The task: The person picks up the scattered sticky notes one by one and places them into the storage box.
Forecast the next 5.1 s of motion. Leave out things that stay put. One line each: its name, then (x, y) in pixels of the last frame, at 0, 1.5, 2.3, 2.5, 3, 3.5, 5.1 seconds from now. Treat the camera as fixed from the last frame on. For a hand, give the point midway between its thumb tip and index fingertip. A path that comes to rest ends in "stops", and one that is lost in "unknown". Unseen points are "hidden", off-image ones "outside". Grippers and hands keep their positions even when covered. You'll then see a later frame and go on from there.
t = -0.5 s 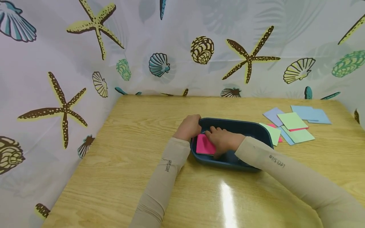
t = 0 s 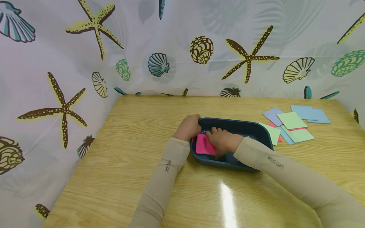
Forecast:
light green sticky note pad: (291, 120) (290, 122) (287, 117) (284, 112) (258, 103) (215, 135) (205, 144)
right hand: (210, 146) (281, 114) (282, 120) (279, 114) (252, 107) (217, 137) (209, 146)

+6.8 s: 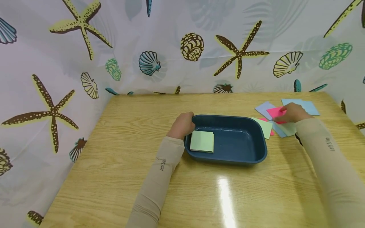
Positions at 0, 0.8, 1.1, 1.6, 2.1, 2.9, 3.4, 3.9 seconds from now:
pink sticky note pad: (278, 113) (277, 111) (251, 104) (204, 136) (196, 141) stops
right hand: (275, 115) (274, 115) (250, 110) (207, 136) (202, 141) (201, 141) (214, 118) (261, 108)

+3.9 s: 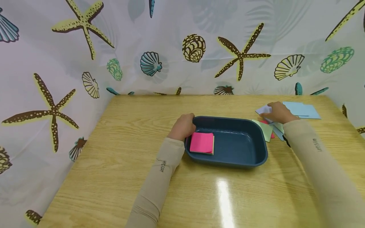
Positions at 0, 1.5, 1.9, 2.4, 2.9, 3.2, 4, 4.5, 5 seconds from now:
lavender sticky note pad: (266, 111) (262, 106) (239, 105) (207, 131) (196, 142) (196, 143) (198, 142) stops
right hand: (262, 110) (257, 105) (234, 105) (206, 130) (198, 140) (197, 142) (199, 139) (245, 111) (283, 128)

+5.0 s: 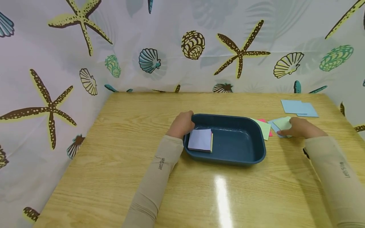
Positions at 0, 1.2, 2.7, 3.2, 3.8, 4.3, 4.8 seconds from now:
light green sticky note pad: (285, 124) (283, 121) (195, 139) (195, 140) (197, 140) stops
right hand: (282, 127) (281, 122) (201, 137) (201, 140) (200, 136) (245, 108) (254, 126)

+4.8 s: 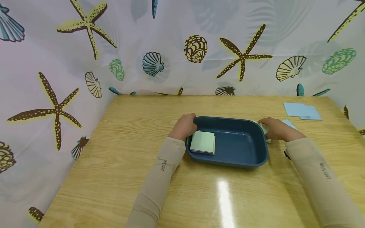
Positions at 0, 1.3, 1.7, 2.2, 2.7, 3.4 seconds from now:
light green sticky note pad: (263, 129) (266, 124) (265, 112) (218, 128) (200, 140) (198, 142)
right hand: (257, 129) (262, 126) (261, 116) (218, 128) (204, 140) (201, 142)

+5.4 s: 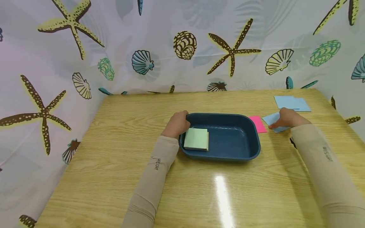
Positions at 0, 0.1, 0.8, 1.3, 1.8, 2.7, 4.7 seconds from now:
light blue sticky note pad: hidden (276, 122) (275, 120) (267, 103) (228, 125) (215, 143) (219, 142)

